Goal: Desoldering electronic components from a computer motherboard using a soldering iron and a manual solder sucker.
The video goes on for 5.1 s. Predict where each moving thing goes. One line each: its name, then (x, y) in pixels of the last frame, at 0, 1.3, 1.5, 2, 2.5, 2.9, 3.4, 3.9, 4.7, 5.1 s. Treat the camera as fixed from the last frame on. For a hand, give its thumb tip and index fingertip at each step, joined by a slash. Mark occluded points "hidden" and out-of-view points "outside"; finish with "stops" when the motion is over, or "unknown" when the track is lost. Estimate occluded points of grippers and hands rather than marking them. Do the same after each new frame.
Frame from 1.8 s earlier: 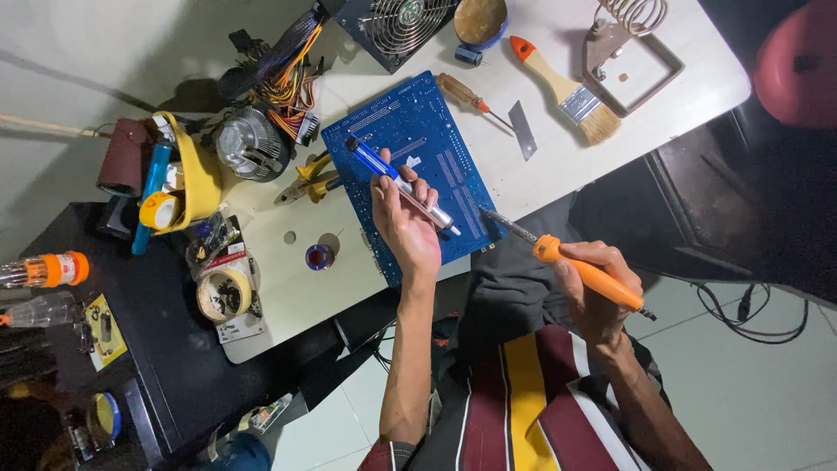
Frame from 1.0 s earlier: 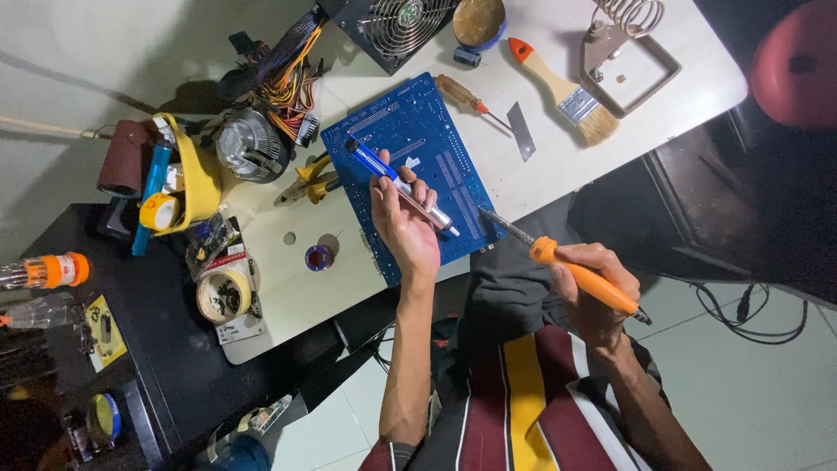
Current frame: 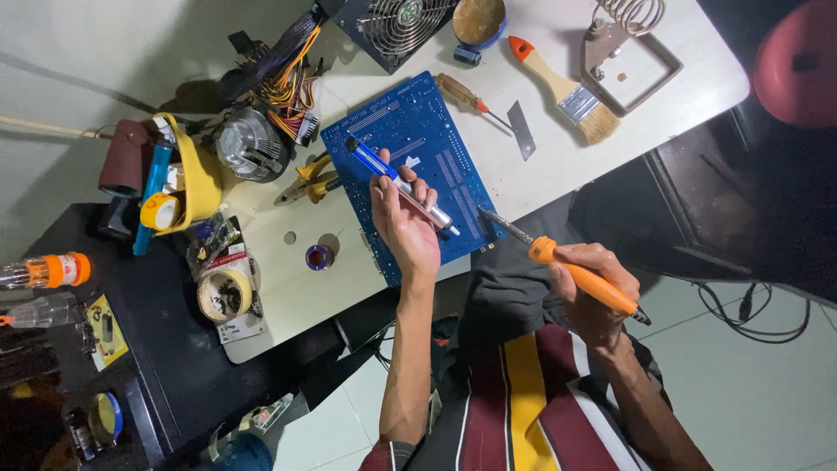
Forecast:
blue and silver solder sucker: (402, 186) (423, 154) (407, 164) (316, 180) (234, 205) (268, 191) (402, 155) (418, 152) stops
left hand: (383, 180)/(384, 153) (416, 147)/(415, 114) (376, 157)/(410, 153) (254, 167)/(312, 197) (195, 205)/(214, 188) (239, 187)/(245, 176) (389, 142)/(375, 110) (413, 142)/(396, 104) (415, 140)/(401, 107) (411, 146)/(400, 112)
right hand: (555, 261)/(562, 254) (550, 260)/(557, 251) (559, 266)/(564, 258) (558, 264)/(566, 257) (561, 260)/(568, 255) (558, 261)/(564, 254) (547, 261)/(558, 249) (546, 259)/(558, 249) (552, 249)/(560, 243) (558, 246)/(566, 237)

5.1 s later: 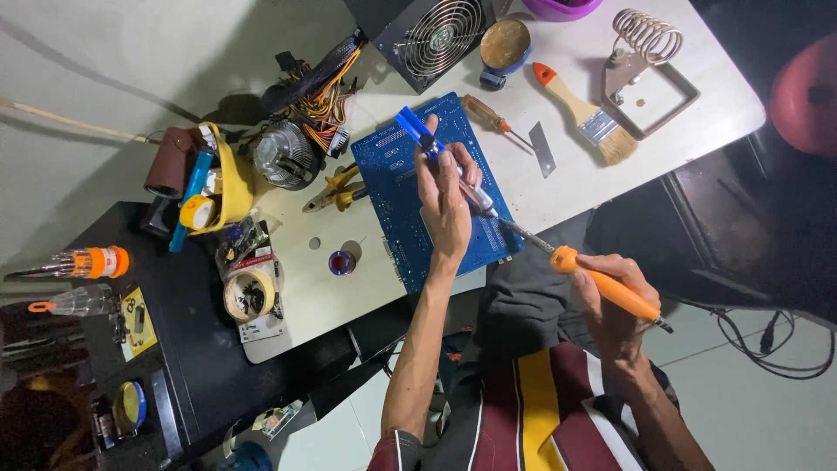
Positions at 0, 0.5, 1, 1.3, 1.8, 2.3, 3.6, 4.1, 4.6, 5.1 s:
orange-handled soldering iron: (586, 272) (581, 278) (613, 181) (593, 155) (583, 154) (583, 154) (596, 159) (590, 278) (585, 273) (583, 274)
blue and silver solder sucker: (447, 164) (441, 165) (419, 186) (412, 196) stops
left hand: (441, 159)/(431, 128) (440, 157)/(423, 124) (406, 171)/(398, 142) (400, 182)/(396, 156) stops
right hand: (577, 263)/(585, 254) (568, 268)/(579, 260) (614, 163)/(590, 174) (590, 140)/(571, 155) (579, 137)/(567, 156) (575, 135)/(568, 164) (590, 139)/(576, 157) (582, 273)/(581, 263) (576, 269)/(576, 259) (576, 269)/(575, 259)

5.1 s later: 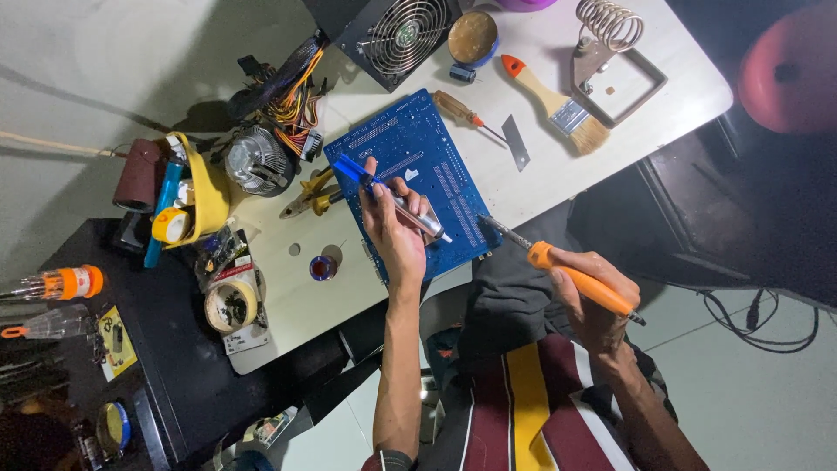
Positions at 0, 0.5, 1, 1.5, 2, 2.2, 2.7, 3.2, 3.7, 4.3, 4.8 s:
orange-handled soldering iron: (561, 268) (558, 271) (556, 274) (557, 275) (558, 275) (557, 273) (556, 274) (559, 277) (552, 277) stops
right hand: (553, 263)/(552, 253) (552, 269)/(551, 257) (549, 274)/(550, 261) (548, 274)/(548, 263) (549, 272)/(551, 259) (549, 272)/(551, 258) (550, 272)/(552, 258) (552, 276)/(553, 262) (543, 278)/(544, 267) (538, 290)/(546, 275) (533, 284)/(541, 270)

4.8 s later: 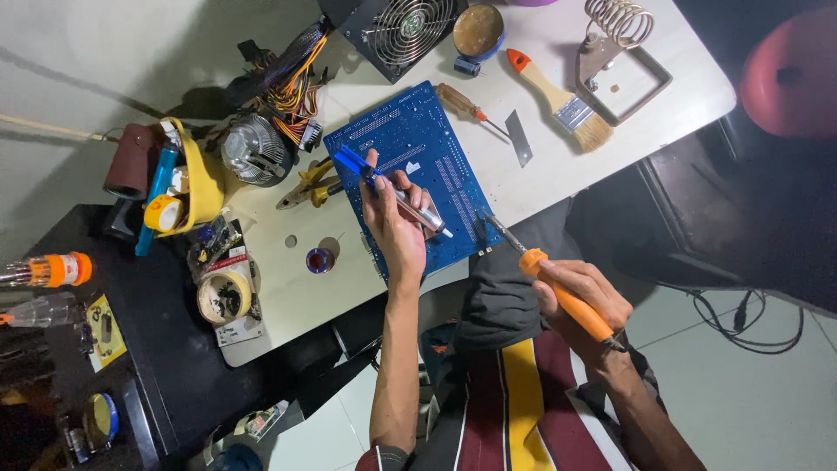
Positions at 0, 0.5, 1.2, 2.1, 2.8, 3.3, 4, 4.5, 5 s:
orange-handled soldering iron: (549, 279) (556, 264) (554, 263) (528, 290) (523, 289) (578, 253) (555, 146) (553, 141) (549, 138)
right hand: (533, 280)/(541, 266) (536, 263)/(545, 248) (537, 262)/(546, 248) (517, 295)/(517, 281) (512, 295)/(510, 283) (588, 249)/(575, 238) (553, 121)/(540, 151) (546, 119)/(541, 149) (546, 115)/(542, 147)

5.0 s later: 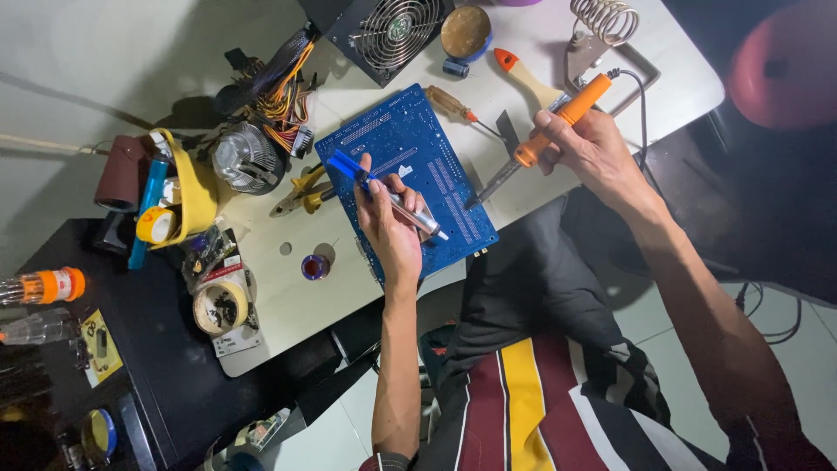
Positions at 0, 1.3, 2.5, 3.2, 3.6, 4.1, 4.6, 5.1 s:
orange-handled soldering iron: (543, 139) (543, 137) (540, 139) (541, 140) (541, 140) (572, 217) (532, 293) (529, 289)
right hand: (538, 116)/(536, 148) (537, 117)/(538, 144) (533, 120)/(532, 148) (533, 118)/(533, 148) (534, 119)/(532, 147) (561, 208)/(556, 198) (519, 300)/(515, 285) (518, 294)/(508, 280)

